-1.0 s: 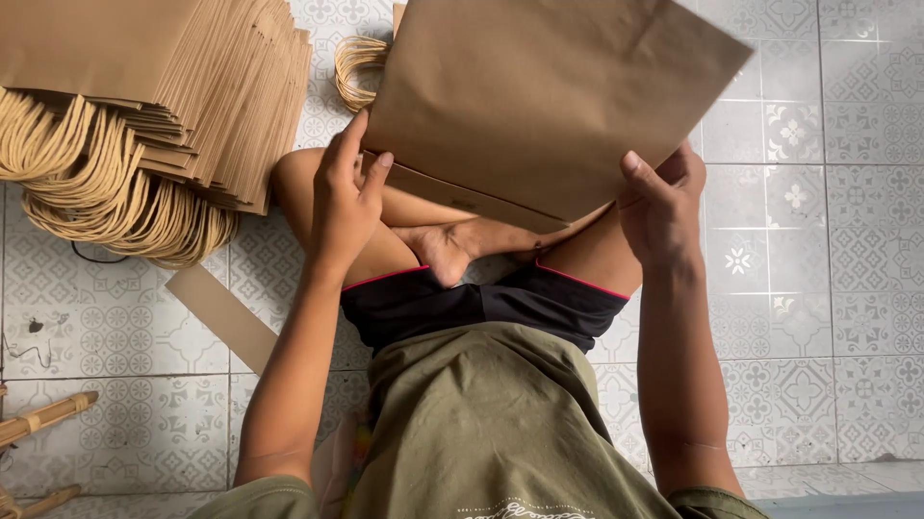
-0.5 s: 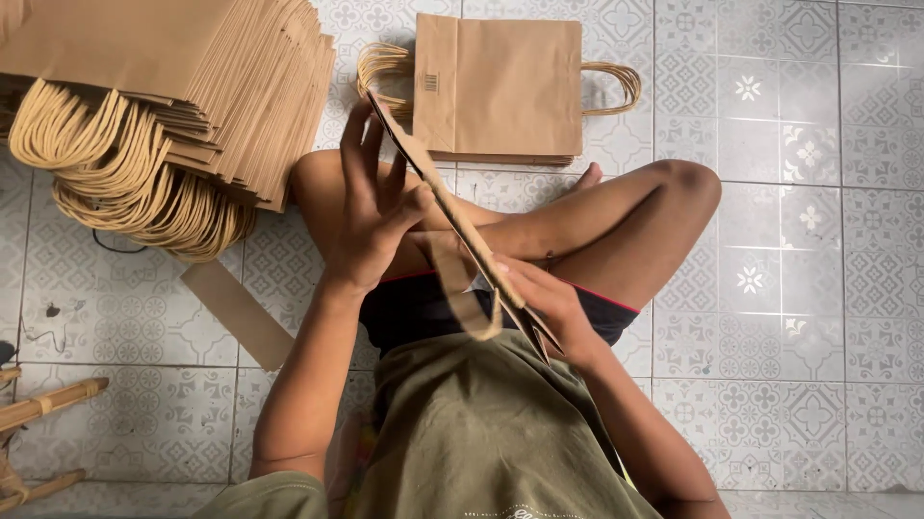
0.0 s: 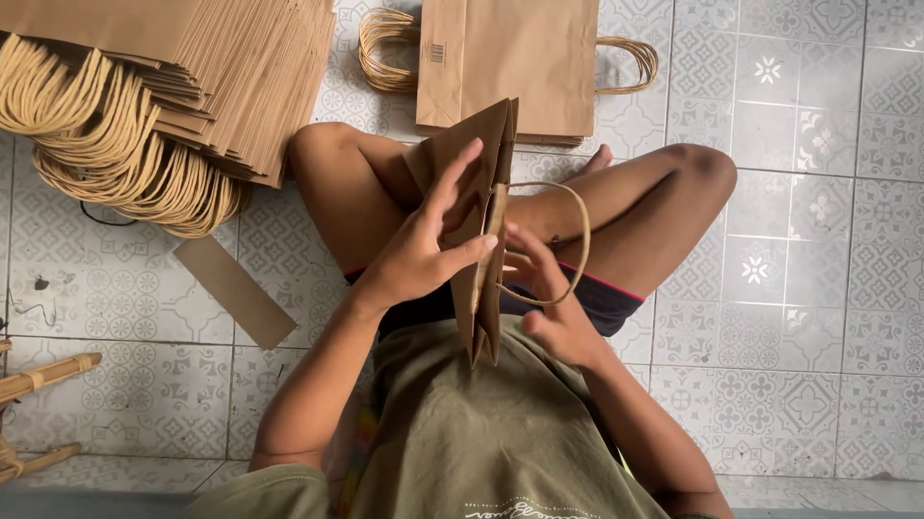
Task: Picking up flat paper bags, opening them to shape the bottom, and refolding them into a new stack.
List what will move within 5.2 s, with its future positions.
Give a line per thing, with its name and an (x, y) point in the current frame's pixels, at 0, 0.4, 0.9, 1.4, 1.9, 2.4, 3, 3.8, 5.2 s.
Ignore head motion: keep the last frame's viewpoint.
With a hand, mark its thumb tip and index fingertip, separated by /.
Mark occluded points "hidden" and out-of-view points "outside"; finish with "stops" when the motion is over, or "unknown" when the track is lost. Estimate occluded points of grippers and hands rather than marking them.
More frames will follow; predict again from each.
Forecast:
brown paper bag with twisted handles: (476, 216) (502, 233) (544, 213) (566, 163) (561, 160) (536, 142) (548, 180) (494, 37) (493, 42)
left hand: (498, 248)/(479, 144) (493, 271)/(516, 173) (457, 235)/(452, 130) (489, 192)/(517, 98) (442, 189)/(466, 104) (510, 214)/(506, 132) (453, 164)/(441, 129) (405, 51)/(392, 32) (434, 58)/(419, 34)
right hand: (529, 335)/(510, 222) (504, 254)/(532, 173) (600, 242)/(585, 200) (572, 199)/(595, 144) (645, 212)/(649, 147) (629, 198)/(622, 172) (601, 186)/(595, 166) (640, 45)/(627, 53) (550, 85)/(574, 62)

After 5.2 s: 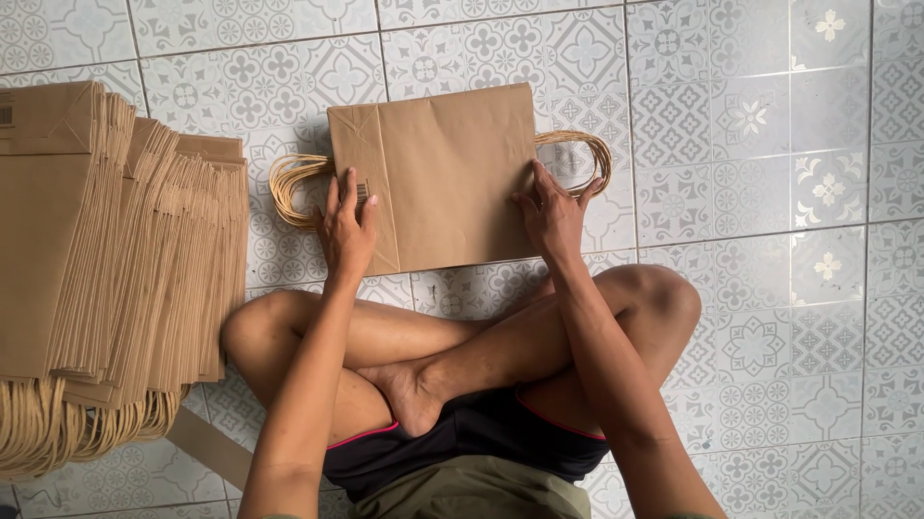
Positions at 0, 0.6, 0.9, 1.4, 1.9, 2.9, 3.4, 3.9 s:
brown paper bag with twisted handles: (436, 179) (442, 178) (444, 175) (449, 172) (443, 168) (395, 222) stops
left hand: (375, 198)/(353, 171) (367, 184)/(340, 162) (370, 163)/(338, 144) (374, 150)/(348, 142) (379, 156)/(364, 129) (346, 229)/(338, 201) (21, 450)/outside (42, 436)/(18, 439)
right hand: (513, 197)/(536, 163) (524, 177)/(551, 155) (526, 125)/(554, 100) (509, 103)/(542, 72) (438, 165)/(457, 116) (455, 118)/(453, 90) (108, 124)/(127, 90) (114, 154)/(124, 121)

